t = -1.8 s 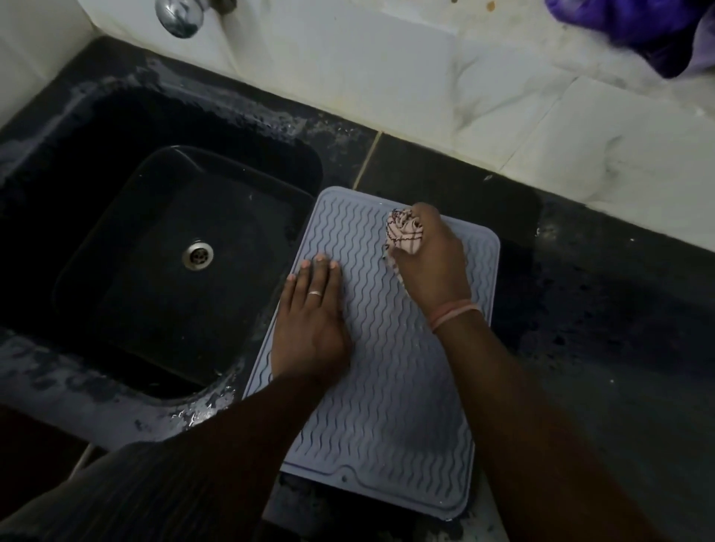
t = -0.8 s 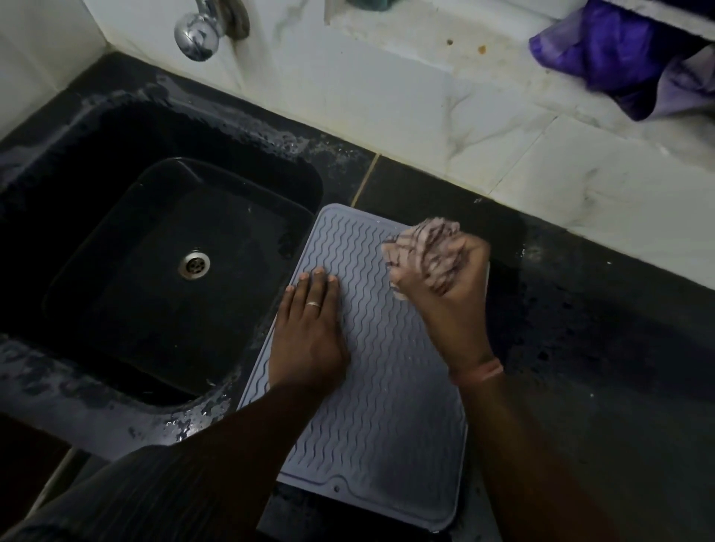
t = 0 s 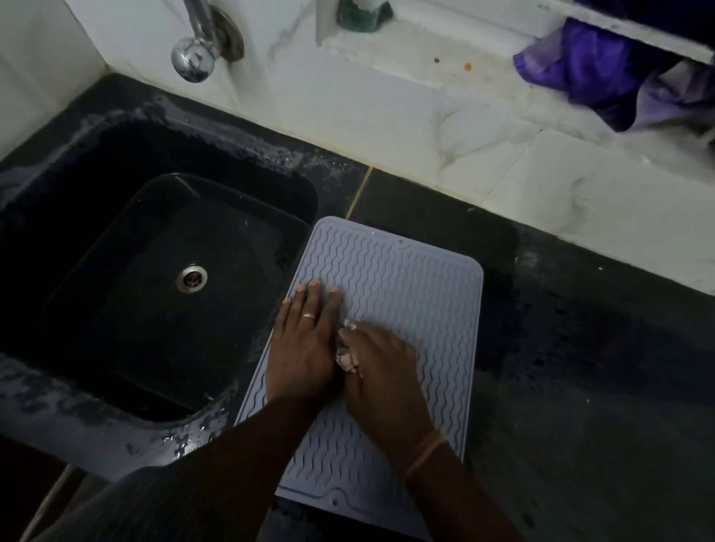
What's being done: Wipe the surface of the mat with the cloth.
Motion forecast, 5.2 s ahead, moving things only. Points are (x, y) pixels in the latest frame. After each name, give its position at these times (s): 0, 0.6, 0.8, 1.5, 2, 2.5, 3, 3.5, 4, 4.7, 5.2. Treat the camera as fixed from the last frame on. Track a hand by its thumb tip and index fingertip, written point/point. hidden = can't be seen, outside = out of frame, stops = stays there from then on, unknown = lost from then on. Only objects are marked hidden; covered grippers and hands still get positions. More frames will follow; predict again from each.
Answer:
checkered cloth: (349, 351) (373, 276) (383, 252) (377, 261) (365, 319) (373, 269) (398, 251) (375, 307) (395, 298) (362, 331) (369, 367)
left hand: (350, 334)/(330, 288) (342, 337)/(338, 291) (343, 337)/(338, 289) (349, 337)/(347, 289) (369, 316)/(352, 257) (352, 342)/(353, 259) (365, 342)/(366, 264) (367, 339)/(368, 266) (343, 321)/(369, 262) stops
right hand: (347, 360)/(343, 325) (378, 283)/(374, 268) (385, 256)/(381, 245) (381, 269)/(382, 254) (362, 326)/(355, 313) (379, 273)/(372, 264) (401, 257)/(399, 242) (374, 317)/(377, 302) (390, 300)/(388, 303) (362, 349)/(369, 326) (368, 375)/(368, 391)

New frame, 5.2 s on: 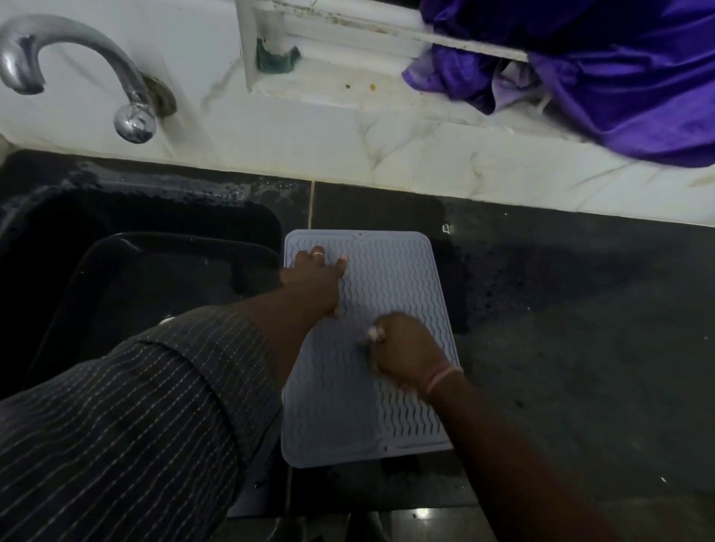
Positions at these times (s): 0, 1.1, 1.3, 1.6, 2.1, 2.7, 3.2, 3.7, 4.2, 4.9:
checkered cloth: (377, 336) (385, 338) (355, 337) (354, 366) (400, 415) (375, 386) (420, 434) (392, 400) (424, 472) (390, 356)
left hand: (339, 313)/(342, 253) (338, 328)/(339, 324) (339, 358)/(339, 329) (337, 361)/(340, 326) (335, 377)/(345, 328) (361, 387)/(357, 335) (358, 395)/(357, 337) (361, 391)/(356, 335) (362, 387)/(359, 339) (367, 401)/(367, 334)
right hand: (377, 343)/(382, 354) (388, 344)/(393, 357) (367, 350)/(359, 334) (367, 381)/(357, 359) (377, 390)/(389, 408) (381, 395)/(377, 379) (398, 406)/(404, 419) (404, 420)/(395, 398) (403, 439)/(424, 458) (396, 364)/(391, 364)

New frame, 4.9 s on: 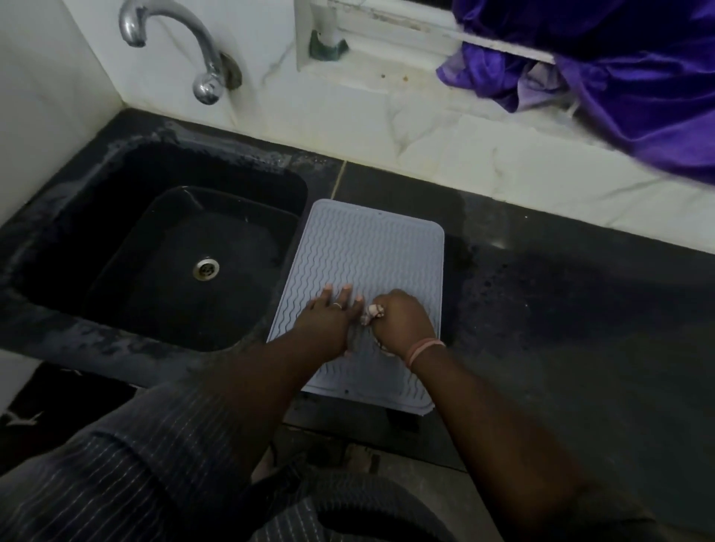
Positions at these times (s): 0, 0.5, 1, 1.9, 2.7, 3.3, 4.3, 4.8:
checkered cloth: (373, 314) (387, 278) (370, 305) (376, 290) (379, 251) (390, 204) (414, 269) (399, 226)
left hand: (346, 350)/(359, 293) (354, 342)/(360, 292) (364, 329)/(356, 261) (373, 307)/(360, 243) (379, 291)/(354, 230) (379, 295)/(361, 229) (381, 294)/(377, 233) (379, 294)/(373, 235)
right hand: (377, 322)/(374, 322) (380, 288)/(381, 278) (370, 304)/(369, 305) (365, 295)/(367, 291) (378, 253)/(379, 259) (392, 211)/(390, 211) (395, 247)/(398, 254) (392, 243)/(402, 206)

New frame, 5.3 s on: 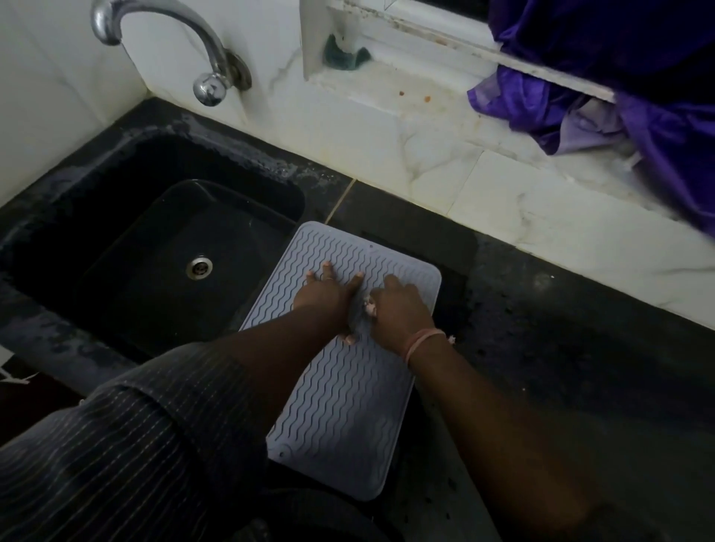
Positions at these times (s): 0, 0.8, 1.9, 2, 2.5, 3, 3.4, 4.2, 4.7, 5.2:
checkered cloth: (371, 306) (371, 288) (326, 342) (317, 363) (273, 469) (348, 392) (306, 488) (364, 394) (375, 362) (377, 359)
left hand: (348, 338)/(359, 269) (318, 408)/(338, 324) (279, 430)/(305, 344) (280, 430)/(305, 343) (271, 429)/(303, 348) (299, 461)/(325, 391) (298, 458)/(325, 388) (314, 456)/(332, 371) (335, 449)/(336, 365) (341, 438)/(344, 345)
right hand: (370, 313)/(372, 299) (369, 298)/(379, 281) (326, 346)/(329, 342) (318, 368)/(321, 367) (264, 480)/(271, 474) (349, 405)/(351, 391) (309, 500)/(310, 493) (355, 401)/(356, 397) (367, 366)/(372, 351) (374, 366)/(371, 356)

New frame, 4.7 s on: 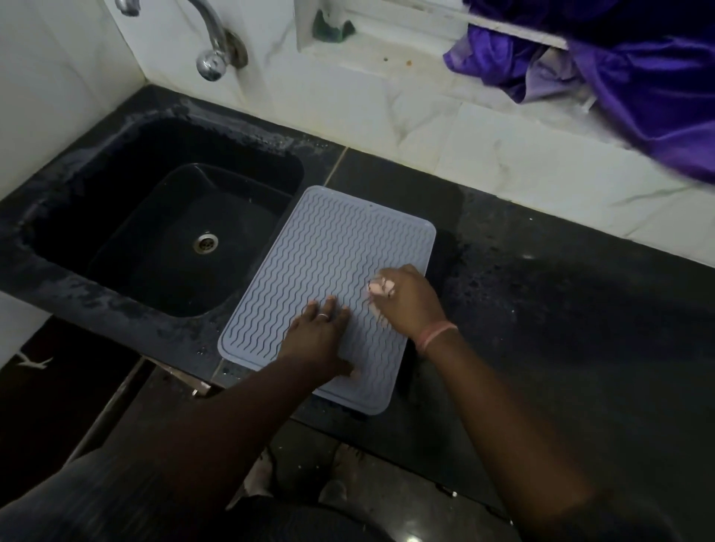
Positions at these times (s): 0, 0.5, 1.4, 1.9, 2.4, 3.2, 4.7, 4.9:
checkered cloth: (381, 292) (382, 293) (387, 289) (397, 235) (395, 275) (402, 240) (364, 377) (369, 390)
left hand: (352, 369)/(347, 299) (356, 362)/(352, 282) (370, 343)/(363, 261) (370, 342)/(363, 261) (384, 322)/(372, 248) (382, 322)/(373, 248) (344, 356)/(361, 286) (340, 356)/(355, 291)
right hand: (375, 295)/(377, 283) (380, 299)/(377, 291) (380, 287)/(382, 286) (402, 236)/(401, 222) (391, 274)/(390, 267) (412, 243)/(405, 228) (364, 385)/(359, 370) (361, 396)/(365, 395)

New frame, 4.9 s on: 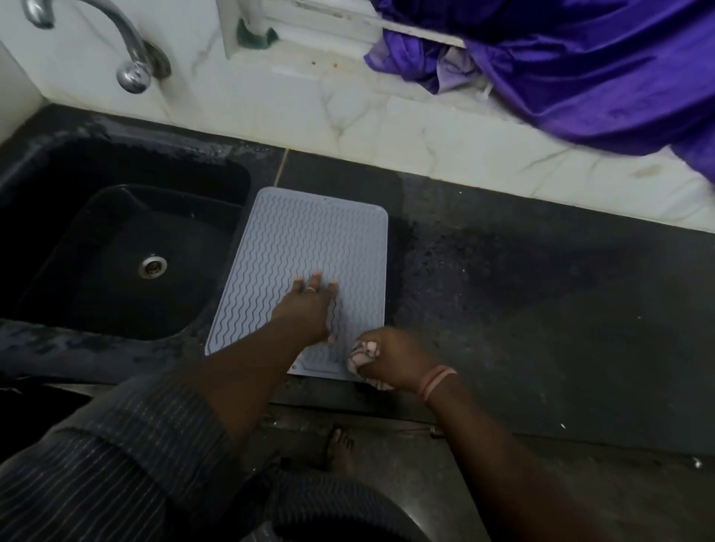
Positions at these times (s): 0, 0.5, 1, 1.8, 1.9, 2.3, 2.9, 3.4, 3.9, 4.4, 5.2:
checkered cloth: (365, 360) (352, 322) (361, 327) (361, 351) (358, 332) (342, 289) (338, 332) (337, 353) (344, 313) (338, 331) (344, 282)
left hand: (331, 339)/(330, 278) (323, 362)/(312, 297) (330, 296)/(331, 313) (340, 353)/(339, 338) (325, 345)/(328, 328) (318, 353)/(318, 323) (315, 346)/(320, 332) (314, 341)/(317, 330) (316, 352)/(316, 331) (314, 345)/(308, 341) (323, 327)/(310, 284)
right hand: (359, 367)/(363, 365) (359, 329)/(346, 314) (368, 320)/(353, 311) (355, 359)/(350, 343) (361, 336)/(359, 323) (344, 301)/(347, 285) (336, 348)/(340, 334) (341, 372)/(338, 357) (362, 316)/(338, 316) (355, 332)/(339, 336) (366, 286)/(344, 287)

